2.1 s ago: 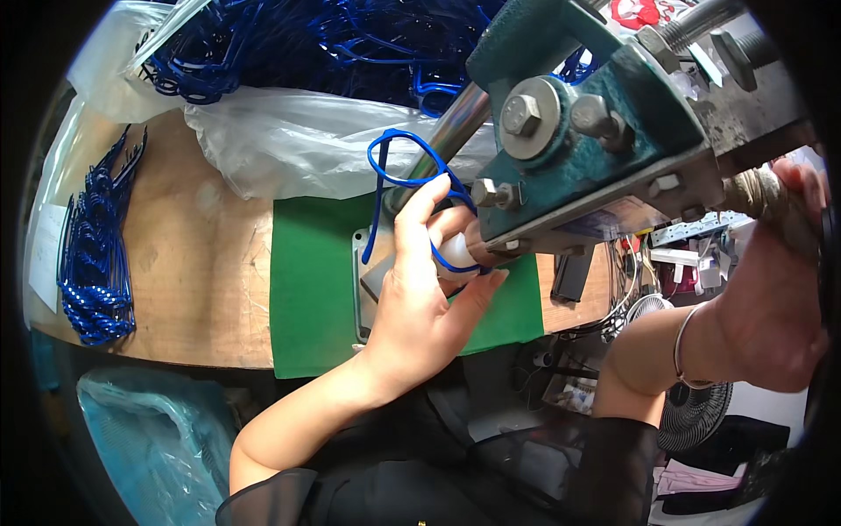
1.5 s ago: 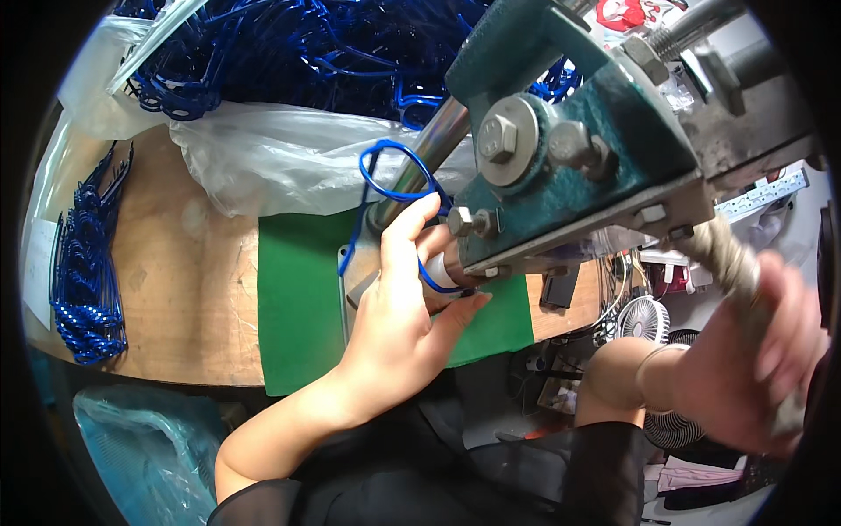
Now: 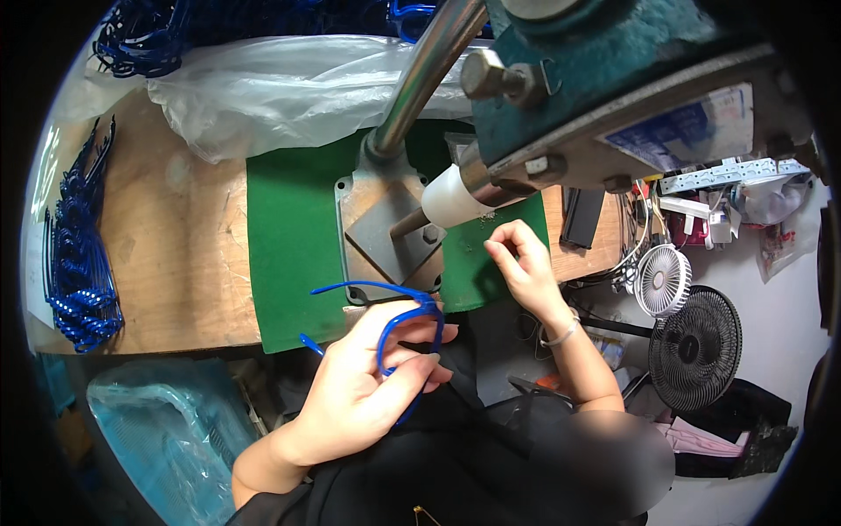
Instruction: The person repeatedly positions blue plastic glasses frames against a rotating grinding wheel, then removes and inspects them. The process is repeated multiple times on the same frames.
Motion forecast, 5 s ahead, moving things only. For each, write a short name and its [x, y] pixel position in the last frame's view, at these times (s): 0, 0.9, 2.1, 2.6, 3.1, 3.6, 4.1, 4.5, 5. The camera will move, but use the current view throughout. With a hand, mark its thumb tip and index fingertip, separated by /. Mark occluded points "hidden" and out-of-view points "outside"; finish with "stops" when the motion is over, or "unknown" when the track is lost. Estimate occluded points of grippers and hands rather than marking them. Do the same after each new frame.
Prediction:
blue glasses frame: [410, 345] [410, 365] [440, 287] [476, 289] [474, 278] [385, 328] [218, 254] [269, 296] [230, 277]
left hand: [424, 361]/[420, 305] [443, 397]/[442, 337] [459, 234]/[421, 186] [485, 228]/[443, 183] [480, 222]/[433, 171] [419, 289]/[398, 224] [248, 278]/[242, 243] [342, 318]/[322, 310] [286, 288]/[263, 300]
right hand: [483, 250]/[489, 249] [443, 340]/[447, 330] [506, 252]/[488, 228] unknown

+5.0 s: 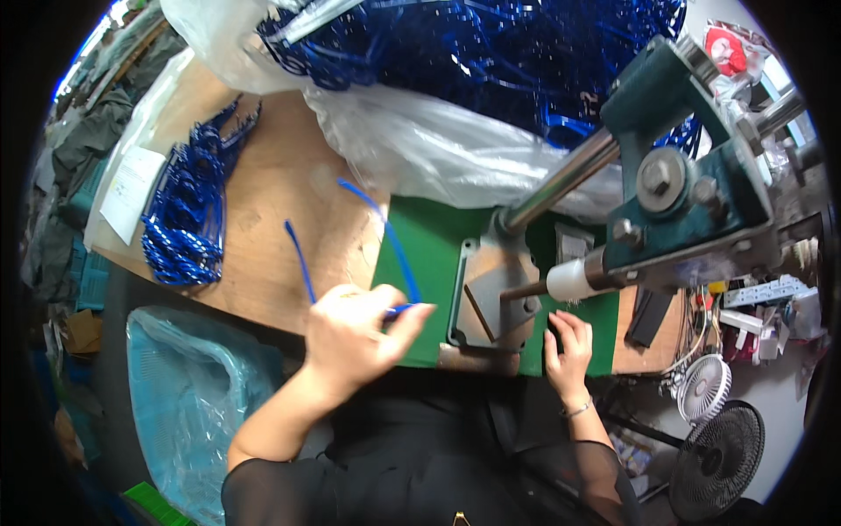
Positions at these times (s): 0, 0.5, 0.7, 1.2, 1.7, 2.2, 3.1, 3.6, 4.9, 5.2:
blue glasses frame: [374, 283] [318, 286] stops
blue glasses frame: hidden hidden hidden [355, 73] [379, 44] [393, 281] [461, 259] [488, 296] [503, 272] [541, 231]
left hand: [415, 308]/[393, 311] [348, 179]/[341, 180] [319, 93]/[317, 83] [338, 59]/[348, 52] [359, 10]/outside [337, 273]/[342, 273] [476, 325]/[429, 240] [502, 378]/[490, 297] [527, 365]/[510, 265] [572, 320]/[548, 225]
right hand: [551, 332]/[554, 317] [550, 330]/[553, 318] [551, 332]/[553, 321] [550, 330]/[552, 321] [550, 333]/[553, 322] [569, 338]/[575, 317] [548, 329]/[555, 329] [506, 378]/[521, 366] [563, 354]/[565, 341] [746, 340]/[746, 296]

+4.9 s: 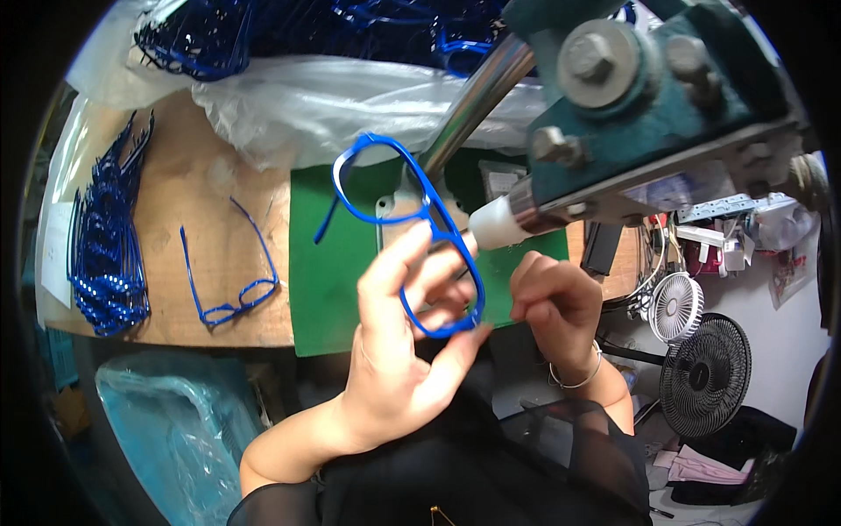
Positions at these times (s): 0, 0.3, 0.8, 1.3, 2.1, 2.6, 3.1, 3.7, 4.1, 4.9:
blue glasses frame: [418, 230] [458, 170] [477, 146] [458, 155] [388, 267] [428, 354] [446, 371] [443, 365] [447, 372] [518, 298]
cloth-wrapped press lever: hidden hidden [785, 291] [799, 244] hidden hidden hidden hidden hidden [790, 221]
left hand: [473, 331]/[422, 222] [515, 270]/[462, 164] [527, 246]/[483, 144] [511, 265]/[475, 166] [431, 331]/[385, 246] [449, 356]/[442, 296] [464, 382]/[469, 332] [470, 396]/[471, 343] [472, 393]/[471, 336] [528, 255]/[494, 204]
right hand: [513, 312]/[512, 296] [735, 271]/[727, 220] [735, 509]/[769, 455] unknown

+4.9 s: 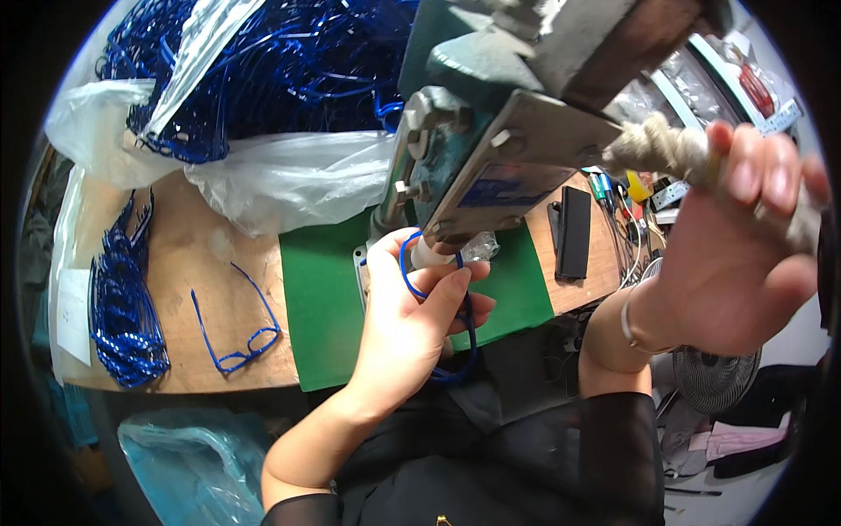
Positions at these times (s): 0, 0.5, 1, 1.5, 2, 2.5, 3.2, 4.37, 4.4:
blue glasses frame: [444, 305] [451, 304] [379, 337] [282, 330] [258, 343] stops
blue glasses frame: hidden hidden hidden hidden hidden [208, 155] [242, 294] [360, 297] [366, 296]
cloth-wrapped press lever: [710, 160] [696, 201] [697, 145] stops
left hand: [459, 272]/[430, 237] [458, 269]/[422, 235] [396, 311]/[382, 275] [317, 344]/[307, 316] [274, 283]/[257, 250] [221, 180]/[224, 175] [197, 265]/[194, 253] [421, 366]/[350, 286] [424, 366]/[356, 286]

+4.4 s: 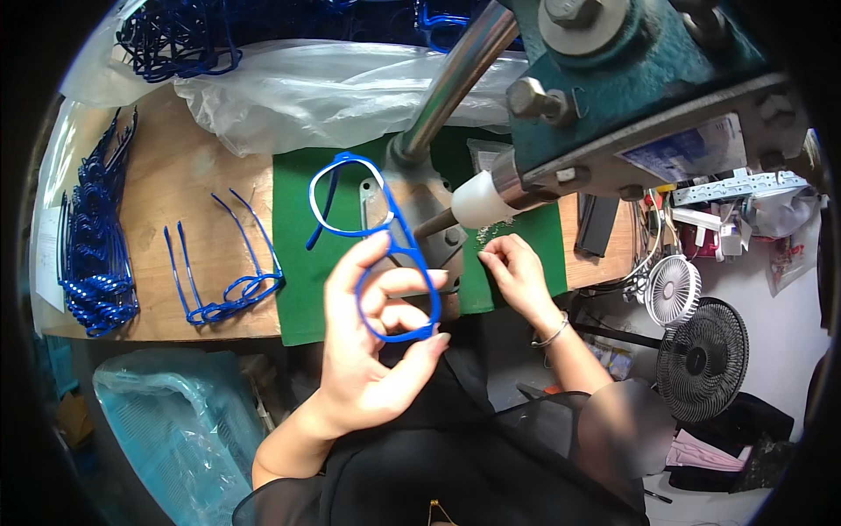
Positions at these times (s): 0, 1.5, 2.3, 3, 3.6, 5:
blue glasses frame: [378, 245] [382, 254] [434, 132] [441, 118] [314, 249] [423, 353]
left hand: [440, 343]/[367, 231] [441, 350]/[393, 250] [518, 230]/[456, 123] [509, 231]/[464, 127] [404, 322]/[304, 222] [452, 386]/[448, 323]
right hand: [485, 256]/[490, 256] [447, 343]/[449, 329] unknown

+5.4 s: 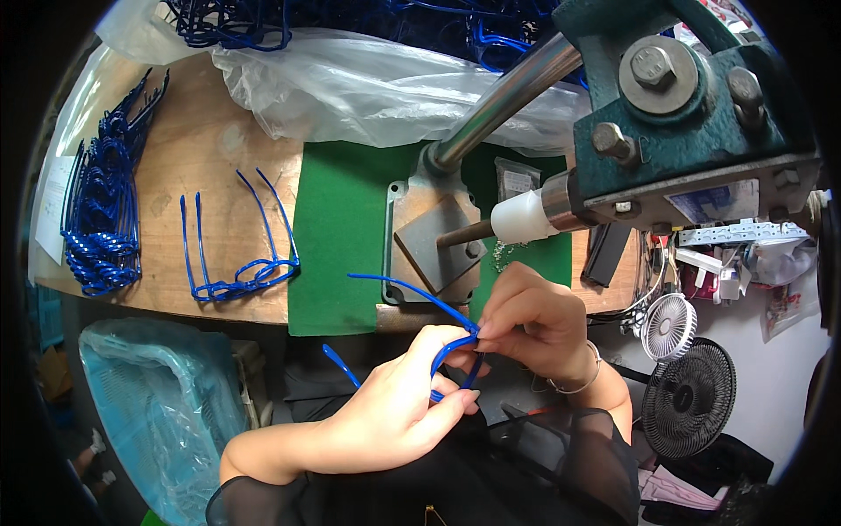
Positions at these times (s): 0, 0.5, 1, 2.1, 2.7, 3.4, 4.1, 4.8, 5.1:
blue glasses frame: [449, 358] [510, 287] [533, 289] [430, 322] [249, 250] [253, 270] stops
blue glasses frame: hidden hidden hidden [255, 32] [255, 32] [234, 59] [293, 210] [372, 204] [415, 240]
left hand: [466, 397]/[469, 335] [522, 285]/[497, 219] [543, 251]/[507, 196] [450, 307]/[428, 233] [280, 276]/[279, 251] [212, 69]/[223, 43] [249, 260]/[269, 253] [415, 291]/[330, 186] [456, 336]/[408, 226]
right hand: [476, 345]/[481, 331] [552, 256]/[558, 245] unknown

